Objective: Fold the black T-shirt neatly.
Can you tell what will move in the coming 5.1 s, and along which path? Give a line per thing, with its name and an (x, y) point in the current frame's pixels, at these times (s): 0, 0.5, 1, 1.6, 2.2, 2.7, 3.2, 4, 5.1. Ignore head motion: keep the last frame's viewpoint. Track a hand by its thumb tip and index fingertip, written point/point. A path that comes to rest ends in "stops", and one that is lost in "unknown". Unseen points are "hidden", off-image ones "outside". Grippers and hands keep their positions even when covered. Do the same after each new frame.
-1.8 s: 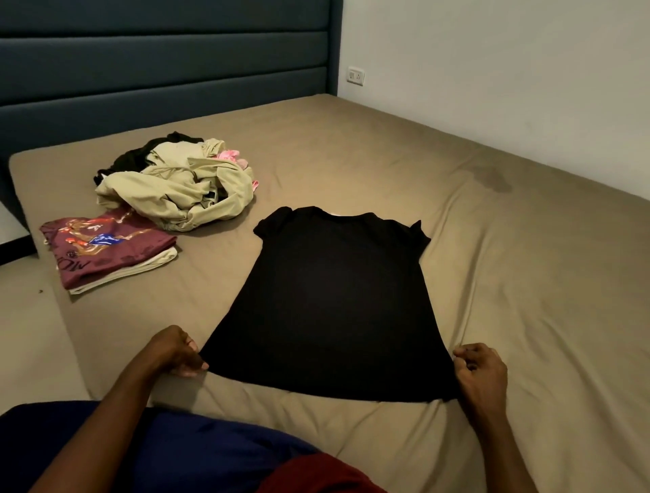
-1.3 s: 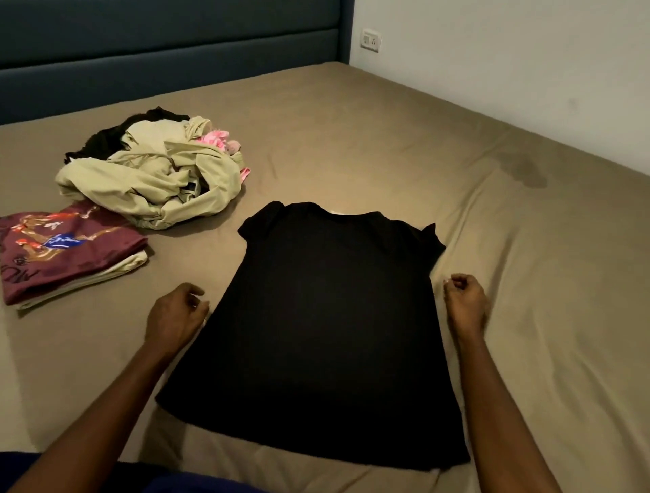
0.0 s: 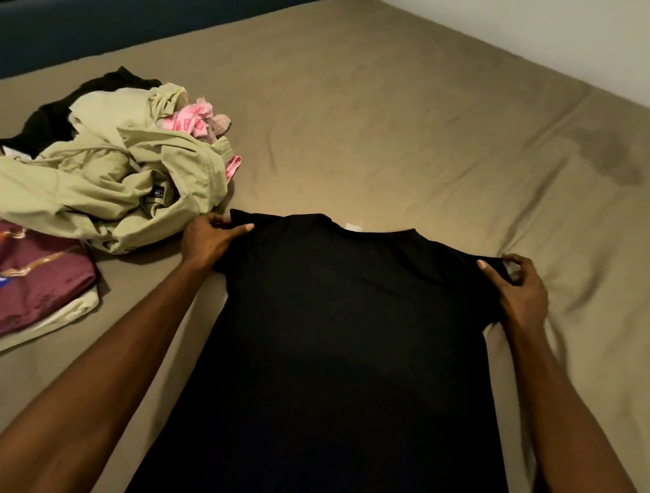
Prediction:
black T-shirt with white lettering: (345, 386) (342, 377) (348, 377) (349, 371) (361, 383) (379, 356) (369, 337) (336, 403) (327, 379)
left hand: (254, 223)/(230, 224) (240, 223)/(223, 223) (412, 238)/(393, 223) (425, 221)/(411, 224) (215, 322)/(210, 300) (227, 257)/(217, 272) (197, 274)/(189, 272) (181, 415)/(166, 426) (154, 480)/(146, 455)
right hand: (484, 260)/(503, 260) (506, 262)/(509, 269) (511, 279)/(506, 277) (512, 279)/(514, 274) (505, 282)/(523, 278) (284, 259)/(282, 238) (217, 255)/(231, 220) (192, 370)/(231, 319) (223, 248)/(232, 242)

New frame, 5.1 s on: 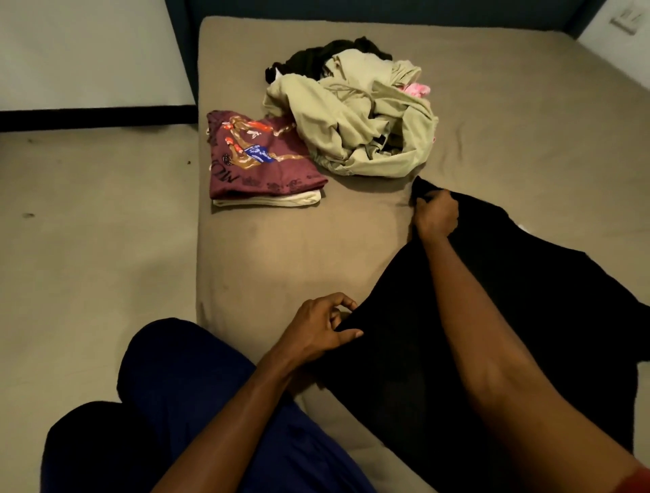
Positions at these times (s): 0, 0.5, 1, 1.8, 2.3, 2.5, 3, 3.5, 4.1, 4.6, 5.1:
black T-shirt with white lettering: (508, 325) (513, 372) (519, 378) (557, 380) (506, 393) (563, 409) (550, 402) (545, 389) stops
left hand: (361, 329)/(357, 312) (446, 422)/(460, 377) (447, 443)/(457, 390) (409, 354)/(397, 360) (408, 388)/(392, 384) (396, 384)/(383, 382) (392, 382)/(385, 372) (466, 410)/(458, 347) (459, 369)/(450, 330) (468, 451)/(451, 359) (486, 467)/(464, 379)
right hand: (425, 201)/(429, 199) (520, 259)/(527, 268) (539, 264)/(541, 272) (487, 290)/(495, 280) (480, 288)/(498, 275) (471, 312)/(494, 292) (442, 459)/(440, 416) (455, 290)/(478, 271) (456, 288)/(475, 271) (496, 301)/(516, 281) (587, 480)/(617, 479)

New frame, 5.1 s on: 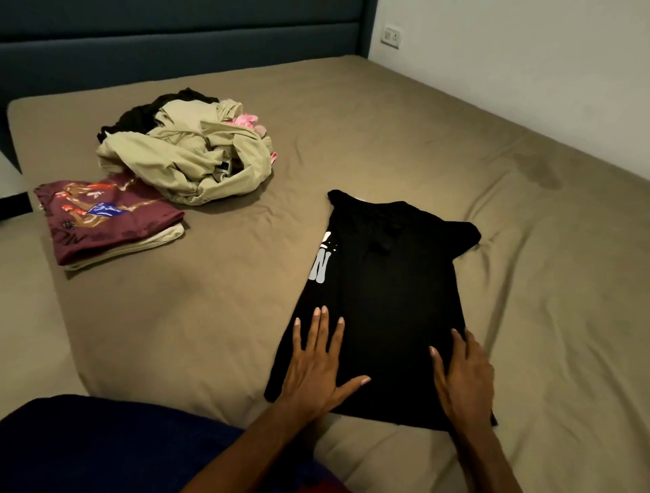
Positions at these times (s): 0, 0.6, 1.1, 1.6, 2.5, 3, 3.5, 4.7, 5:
black T-shirt with white lettering: (384, 305) (381, 304) (392, 304) (366, 301) (358, 297) (356, 300) (367, 256) (334, 307) (331, 311)
left hand: (367, 374)/(338, 321) (440, 338)/(421, 357) (444, 346)/(432, 364) (382, 361)/(366, 363) (344, 380)/(339, 375) (270, 366)/(298, 342) (320, 272)/(325, 274) (281, 324)/(283, 323) (279, 334)/(271, 331)
right hand: (437, 349)/(457, 339) (441, 371)/(432, 352) unknown

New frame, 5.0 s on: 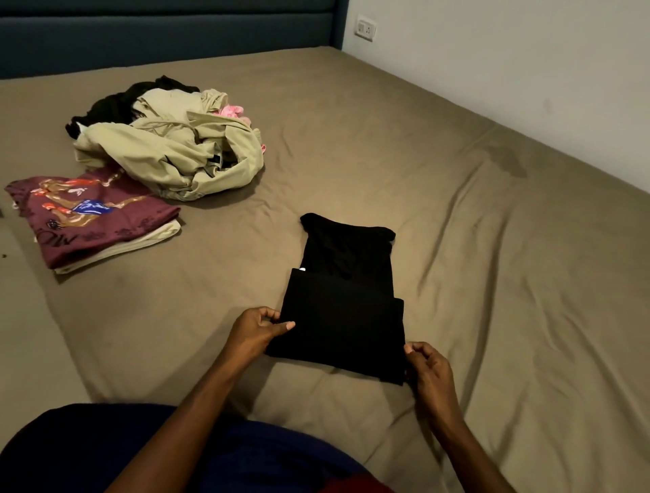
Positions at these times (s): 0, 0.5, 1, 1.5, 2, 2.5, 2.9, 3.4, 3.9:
black T-shirt with white lettering: (343, 300) (343, 298) (343, 298) (344, 298) (358, 251) (353, 244) (351, 242) (351, 243) (343, 252)
left hand: (294, 325)/(283, 323) (322, 309)/(307, 270) (281, 301)/(287, 275) (276, 324)/(300, 294) (311, 236)/(313, 243) (312, 230)/(320, 235) (310, 248)/(298, 250) (306, 257)/(302, 257) (292, 268)/(287, 267)
right hand: (407, 349)/(397, 354) (367, 319)/(381, 290) (393, 313)/(399, 289) (403, 347)/(382, 313) (402, 246)/(392, 253) (390, 254)/(389, 256) (383, 266)/(395, 267) (392, 262)/(393, 268) (388, 271)/(389, 280)

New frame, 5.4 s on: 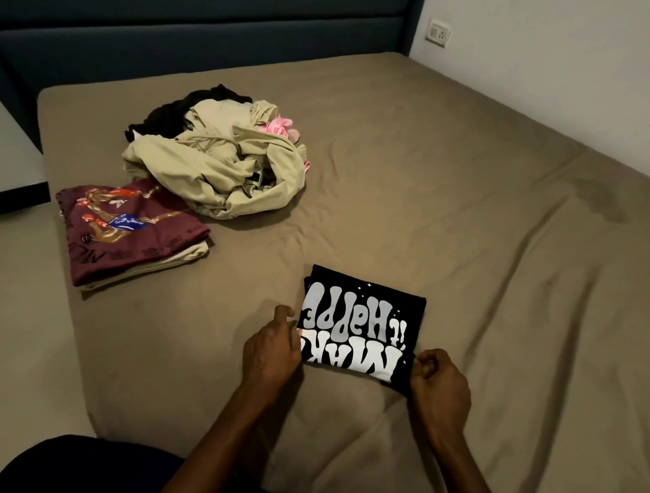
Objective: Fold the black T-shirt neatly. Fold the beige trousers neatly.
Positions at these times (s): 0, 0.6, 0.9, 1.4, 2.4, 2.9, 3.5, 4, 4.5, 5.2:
black T-shirt with white lettering: (361, 327) (362, 327) (359, 328) (341, 331) (212, 258) (118, 215) (126, 222) (125, 227) stops
beige trousers: (220, 171) (220, 171) (220, 171) (220, 171) (220, 171) (220, 171) (220, 171) (229, 157) (279, 166) (301, 234)
left hand: (293, 327)/(291, 312) (359, 348)/(333, 288) (327, 338)/(292, 314) (288, 323)/(281, 328) (199, 268)/(165, 250) (84, 207)/(74, 202) (124, 215)/(105, 203) (185, 195)/(165, 174) (257, 149)/(251, 141) (275, 295)/(282, 275)
right hand: (421, 364)/(420, 359) (393, 310)/(392, 284) (392, 295)/(393, 278) (378, 312)/(382, 305) (248, 254)/(237, 229) (158, 221)/(152, 193) (131, 206)/(133, 184) (221, 184)/(229, 168) (287, 211)/(294, 191) (311, 270)/(310, 252)

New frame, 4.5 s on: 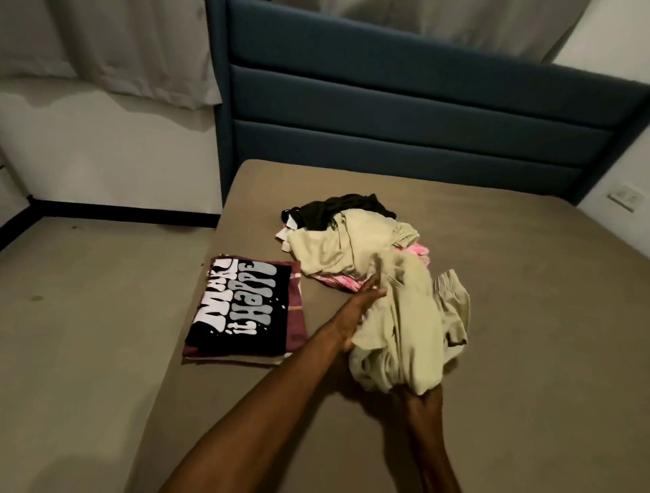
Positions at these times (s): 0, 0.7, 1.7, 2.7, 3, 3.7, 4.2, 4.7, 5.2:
beige trousers: (408, 325) (405, 421) outside outside outside outside outside outside outside
left hand: (392, 298)/(386, 280) (346, 484)/(362, 452) outside/(304, 462) outside/(310, 449) outside (246, 469)/(248, 483) (291, 324)/(332, 331) outside unknown
right hand: (396, 374)/(412, 354) (400, 477)/(403, 433) outside outside outside outside outside unknown

